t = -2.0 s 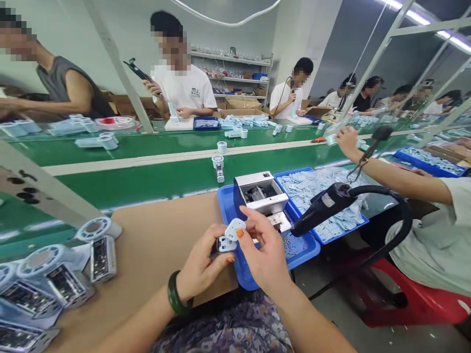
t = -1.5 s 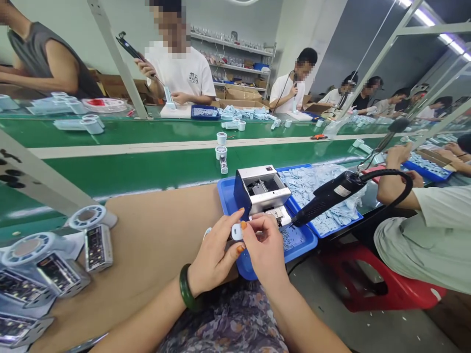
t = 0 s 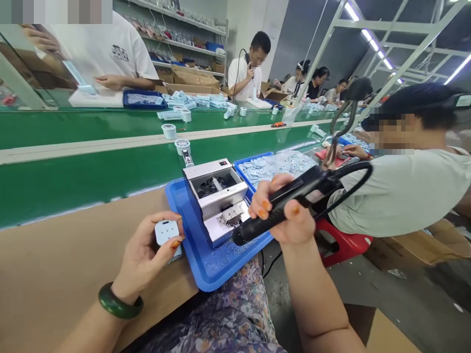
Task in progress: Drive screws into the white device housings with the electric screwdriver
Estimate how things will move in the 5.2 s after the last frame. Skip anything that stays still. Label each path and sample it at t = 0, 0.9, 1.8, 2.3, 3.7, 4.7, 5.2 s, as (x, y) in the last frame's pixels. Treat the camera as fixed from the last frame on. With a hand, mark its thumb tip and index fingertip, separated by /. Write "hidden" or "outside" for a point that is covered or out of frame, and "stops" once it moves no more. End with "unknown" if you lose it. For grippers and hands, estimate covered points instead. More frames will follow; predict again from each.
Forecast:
black electric screwdriver: (287, 203) (278, 193) (285, 201) (288, 201) (307, 213) (288, 228) hidden
white fan housing: (169, 240) (167, 239) (170, 242) (169, 243) (187, 250) stops
white square end cap: (167, 232) (165, 231) (170, 238) (170, 239) (193, 248) stops
left hand: (176, 232)/(174, 222) (178, 232)/(174, 222) (183, 239)/(179, 225) (184, 240)/(180, 227) (205, 252)/(202, 238) (209, 254)/(205, 238) (207, 258)/(206, 237)
right hand: (293, 206)/(276, 189) (248, 191)/(254, 195) (260, 195)/(265, 196) (262, 191)/(268, 194) (309, 197)/(295, 199) unknown

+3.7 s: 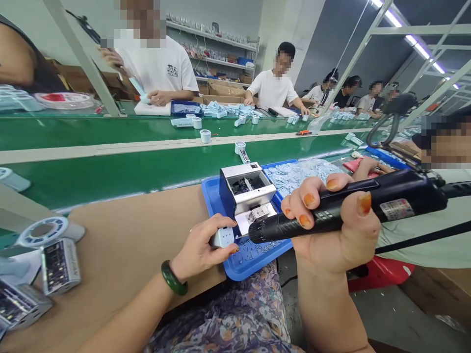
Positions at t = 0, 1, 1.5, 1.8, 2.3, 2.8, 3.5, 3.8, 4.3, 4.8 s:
black electric screwdriver: (353, 206) (342, 211) (323, 200) (355, 207) (393, 216) (378, 216) (362, 217) (376, 215) (323, 203) (346, 203)
white fan housing: (221, 237) (222, 239) (222, 237) (222, 235) (231, 242) (238, 236) (203, 238) (190, 243) (216, 242) (202, 238)
white square end cap: (226, 236) (228, 237) (228, 236) (228, 234) (238, 242) (244, 236) (233, 238) (228, 239) (218, 240) (205, 235)
left hand: (236, 242)/(234, 229) (239, 244)/(236, 229) (240, 247)/(237, 228) (241, 243)/(237, 226) (247, 246)/(252, 228) (252, 235)/(252, 227) (258, 235)/(253, 236) (252, 242)/(245, 236) (230, 242)/(232, 230) (211, 244)/(212, 221)
right hand: (358, 191)/(337, 196) (341, 199)/(330, 203) (285, 192)/(294, 210) unknown

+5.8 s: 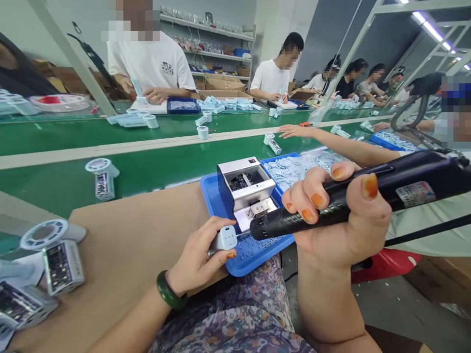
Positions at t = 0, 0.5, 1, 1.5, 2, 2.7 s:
black electric screwdriver: (361, 198) (344, 205) (343, 208) (328, 189) (283, 155) (364, 202)
white fan housing: (224, 238) (224, 239) (223, 238) (221, 240) (215, 234) (221, 243)
right hand: (365, 168)/(344, 187) (345, 180)/(332, 194) (348, 190)/(332, 202) (270, 191)/(284, 194) (217, 162)/(254, 177) (324, 169)/(325, 196)

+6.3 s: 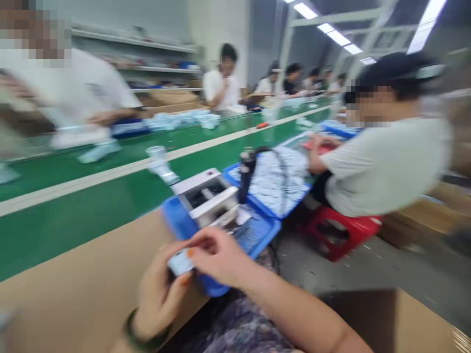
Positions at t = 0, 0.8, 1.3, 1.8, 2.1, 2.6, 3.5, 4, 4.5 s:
black electric screwdriver: (247, 175) (242, 176) (272, 193) (254, 183) (245, 182) (267, 191) (272, 197) (277, 202) (267, 204)
white fan housing: (179, 267) (144, 271) (154, 262) (151, 263) (149, 263) (130, 289) (168, 279) stops
white square end cap: (180, 262) (154, 265) (161, 262) (156, 264) (156, 265) (181, 272) (210, 278) (204, 272) (203, 275)
left hand: (194, 261)/(193, 241) (156, 268)/(165, 252) (171, 261)/(169, 245) (173, 263)/(167, 250) (172, 263)/(168, 250) (193, 277)/(192, 257) (221, 280)/(217, 263) (210, 270)/(215, 255) (206, 271)/(210, 266)
right hand: (182, 247)/(182, 240) (229, 181)/(237, 171) (254, 196)/(255, 185) (230, 179)/(241, 177) (208, 189)/(221, 188) (251, 170)/(254, 174) (264, 176)/(264, 183) (277, 177)/(271, 182) (261, 180)/(258, 186)

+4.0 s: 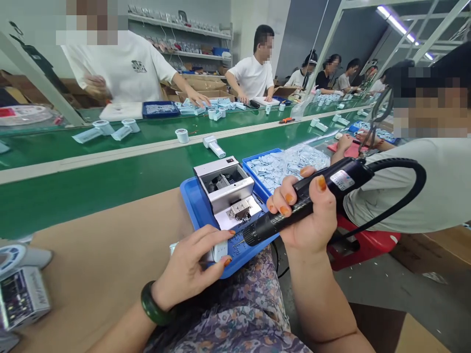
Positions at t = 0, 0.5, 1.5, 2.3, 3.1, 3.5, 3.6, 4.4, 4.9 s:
black electric screwdriver: (309, 201) (298, 201) (281, 184) (298, 183) (292, 182) (289, 186) (301, 190) (291, 185) (256, 166)
white fan housing: (206, 252) (205, 253) (194, 246) (178, 249) (184, 244) (187, 242) (194, 243) (203, 248) (198, 245)
white square end cap: (221, 251) (220, 254) (198, 244) (174, 243) (181, 237) (186, 236) (195, 240) (207, 244) (203, 242)
left hand: (227, 251)/(233, 239) (223, 251)/(227, 248) (208, 248)/(211, 238) (176, 252)/(185, 230) (185, 244)/(190, 224) (194, 242)/(197, 225) (202, 245)/(204, 227) (216, 250)/(217, 232) (210, 251)/(213, 232)
right hand: (320, 175)/(307, 179) (301, 174)/(291, 181) (255, 176)/(264, 179) (268, 174)/(277, 174) (264, 174)/(272, 176) (264, 176)/(272, 180) (285, 170)/(289, 177) (236, 168)/(260, 175) (168, 183)/(209, 179)

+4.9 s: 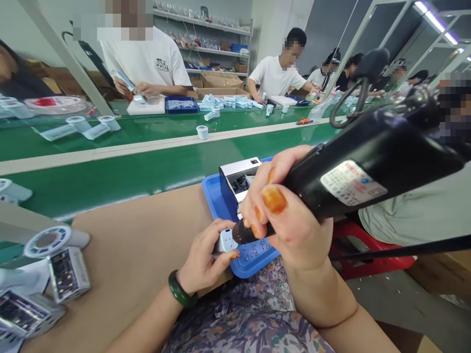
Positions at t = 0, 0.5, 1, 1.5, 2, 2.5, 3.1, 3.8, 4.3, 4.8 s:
black electric screwdriver: (331, 176) (350, 189) (314, 187) (387, 198) (374, 208) (366, 203) (318, 163) (312, 207) (319, 187) (319, 187)
white fan housing: (224, 241) (222, 232) (223, 233) (233, 244) (232, 245) (231, 245) (228, 248) (185, 176) (218, 126) hidden
white square end cap: (229, 239) (219, 227) (217, 229) (235, 241) (237, 242) (235, 243) (233, 247) (203, 181) hidden hidden
left hand: (237, 249)/(237, 230) (220, 232)/(223, 214) (221, 234)/(224, 220) (246, 249)/(242, 230) (247, 250)/(244, 231) (247, 252)/(244, 230) (241, 257)/(240, 233) (207, 188)/(204, 180) unknown
right hand: (256, 189)/(281, 185) (326, 176)/(328, 178) (276, 182)/(290, 185) (367, 178)/(360, 185) unknown

